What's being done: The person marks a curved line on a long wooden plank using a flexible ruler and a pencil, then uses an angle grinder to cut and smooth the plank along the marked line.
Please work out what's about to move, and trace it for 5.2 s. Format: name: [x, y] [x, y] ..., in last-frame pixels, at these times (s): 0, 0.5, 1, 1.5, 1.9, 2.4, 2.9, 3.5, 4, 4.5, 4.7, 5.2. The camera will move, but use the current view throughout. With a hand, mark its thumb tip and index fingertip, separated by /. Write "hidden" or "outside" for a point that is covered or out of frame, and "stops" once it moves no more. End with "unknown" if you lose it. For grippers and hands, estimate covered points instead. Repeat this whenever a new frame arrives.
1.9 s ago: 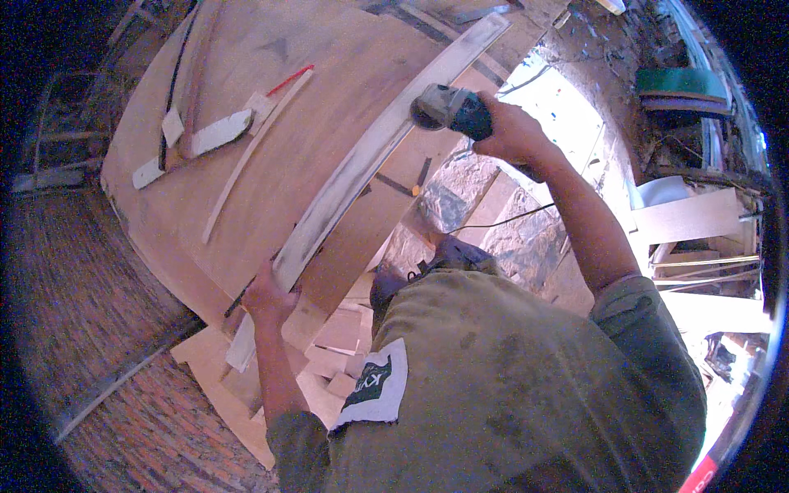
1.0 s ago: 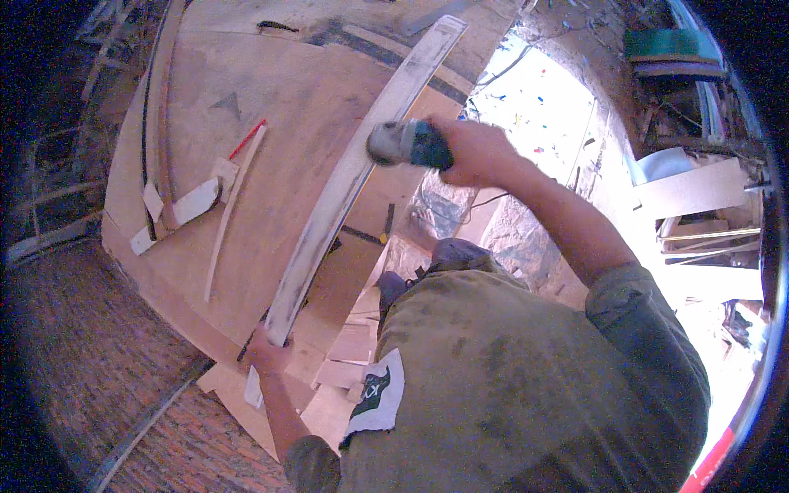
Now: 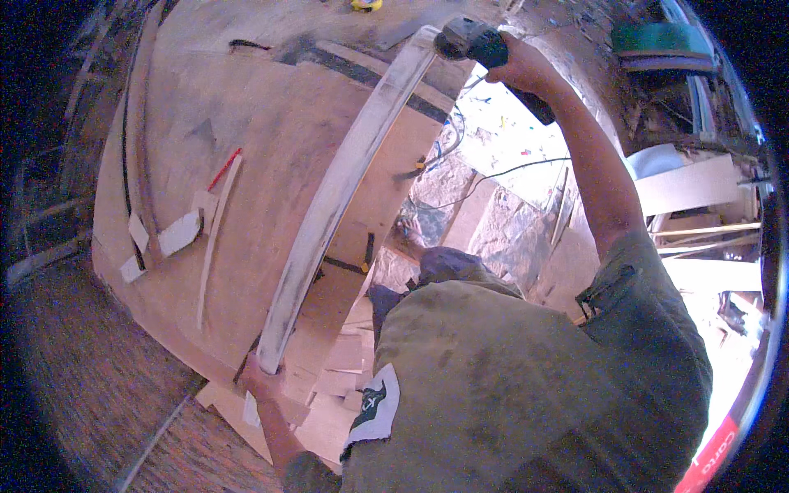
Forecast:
teal angle grinder: [487, 49] [374, 232] [450, 108] [520, 144] [535, 158] [518, 147] [492, 145] [438, 135] [431, 134] [460, 101] [456, 108] [452, 110]
long curved wooden plank assembly with red, blue and white faces: [333, 191] [327, 209] [327, 213] [308, 248] [307, 257] [313, 254] [323, 232] [308, 235] [311, 228] [311, 227] [311, 226] [315, 222]
left hand: [282, 365]/[260, 359] [283, 362]/[260, 351] [285, 357]/[261, 350] [269, 386]/[243, 380] [280, 393]/[250, 384] [359, 269]/[307, 237] [348, 241]/[321, 199] [337, 233]/[306, 204] [324, 239]/[307, 207] [324, 242]/[304, 198] [326, 239]/[301, 204] [325, 240]/[301, 210]
right hand: [484, 83]/[484, 44] [405, 241]/[371, 207] [462, 144]/[457, 93] [509, 176]/[526, 139] [520, 188]/[542, 148] [511, 178]/[520, 138] [498, 174]/[497, 131] [458, 162]/[442, 118] [452, 161]/[438, 118] [470, 130]/[464, 90] [467, 137]/[459, 96] [464, 135]/[455, 98]

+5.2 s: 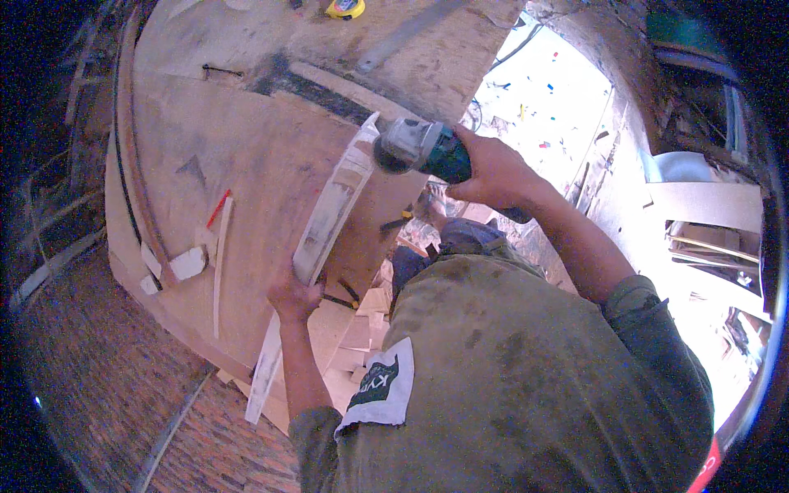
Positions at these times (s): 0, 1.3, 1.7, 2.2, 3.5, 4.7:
teal angle grinder: [444, 155] [388, 175] [414, 127] [424, 125] [503, 213] [514, 176]
long curved wooden plank assembly with red, blue and white faces: [308, 259] [308, 268] [306, 265] [308, 262] [290, 274] [305, 252]
left hand: [319, 275]/[294, 249] [323, 279]/[297, 259] [321, 278]/[295, 258] [321, 277]/[294, 259] [295, 243]/[277, 228] [333, 188]/[295, 146]
right hand: [454, 192]/[450, 136] [415, 203]/[388, 152] [430, 162]/[417, 114] [434, 151]/[421, 112] [490, 246]/[497, 199] [509, 207]/[506, 163]

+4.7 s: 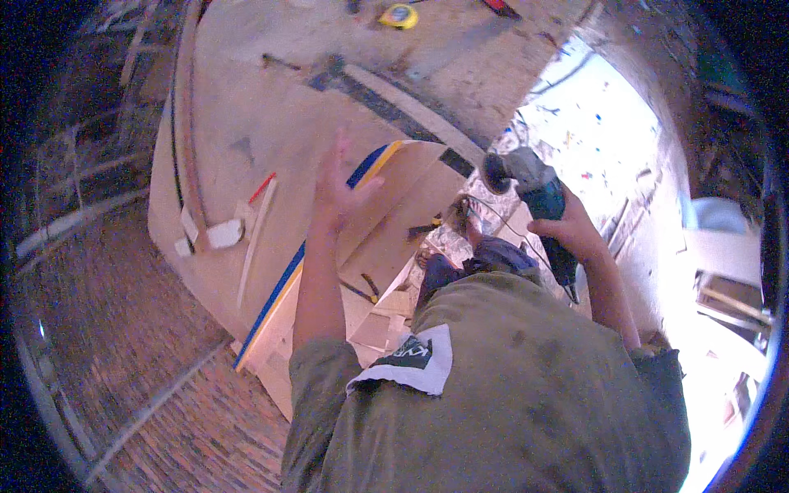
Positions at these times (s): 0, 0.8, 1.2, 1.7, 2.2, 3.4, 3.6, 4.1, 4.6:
teal angle grinder: [542, 200] [532, 251] [545, 284] [560, 209] [593, 160] [612, 173] [610, 176] [567, 237] [469, 341]
long curved wooden plank assembly with red, blue and white faces: [335, 240] [326, 226] [253, 193] [188, 395] [283, 292] [365, 227] [371, 226] [359, 259] [350, 280]
left hand: [371, 185]/[341, 142] [298, 274]/[278, 271] [240, 269]/[221, 259] [98, 391]/[100, 383] [214, 384]/[215, 369] [344, 256]/[356, 250] [359, 244]/[368, 236] [284, 334]/[278, 337] [296, 350]/[291, 340]
right hand: [532, 228]/[537, 186] [514, 281]/[527, 235] [522, 308]/[540, 269] [544, 239]/[553, 203] [580, 188]/[583, 153] [598, 189]/[605, 165] [591, 191]/[598, 169] [551, 260]/[560, 234] [456, 356]/[469, 331]

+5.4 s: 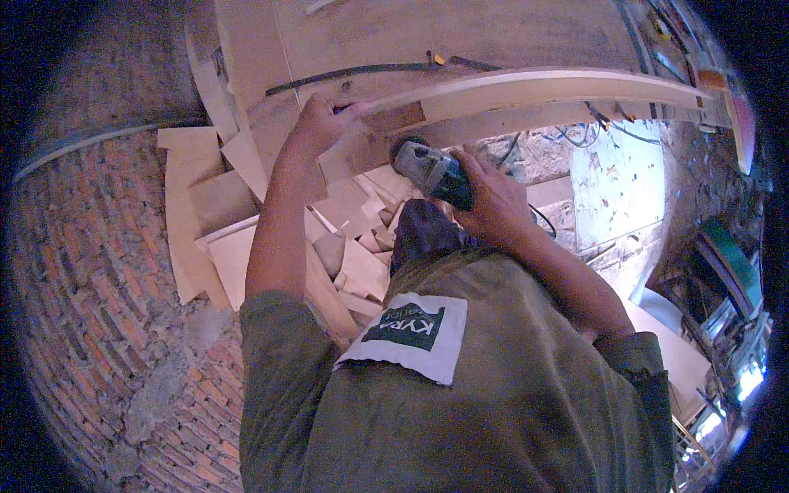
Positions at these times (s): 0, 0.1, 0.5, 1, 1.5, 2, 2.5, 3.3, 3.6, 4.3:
teal angle grinder: [450, 182] [443, 181] [429, 186] [426, 186] [459, 168] [525, 158] [423, 185] [446, 175] [487, 165] [516, 144]
long curved wooden plank assembly with red, blue and white faces: [524, 96] [523, 95] [520, 97] [523, 98] [521, 95] [519, 92] [518, 93] [513, 93] [516, 90] [505, 91]
right hand: [458, 206]/[461, 153] [450, 207]/[453, 153] [434, 211]/[438, 160] [432, 215]/[435, 158] [467, 198]/[474, 148] [513, 182]/[537, 141] [435, 211]/[431, 157] [451, 198]/[456, 150] [489, 191]/[499, 145] [517, 176]/[531, 134]

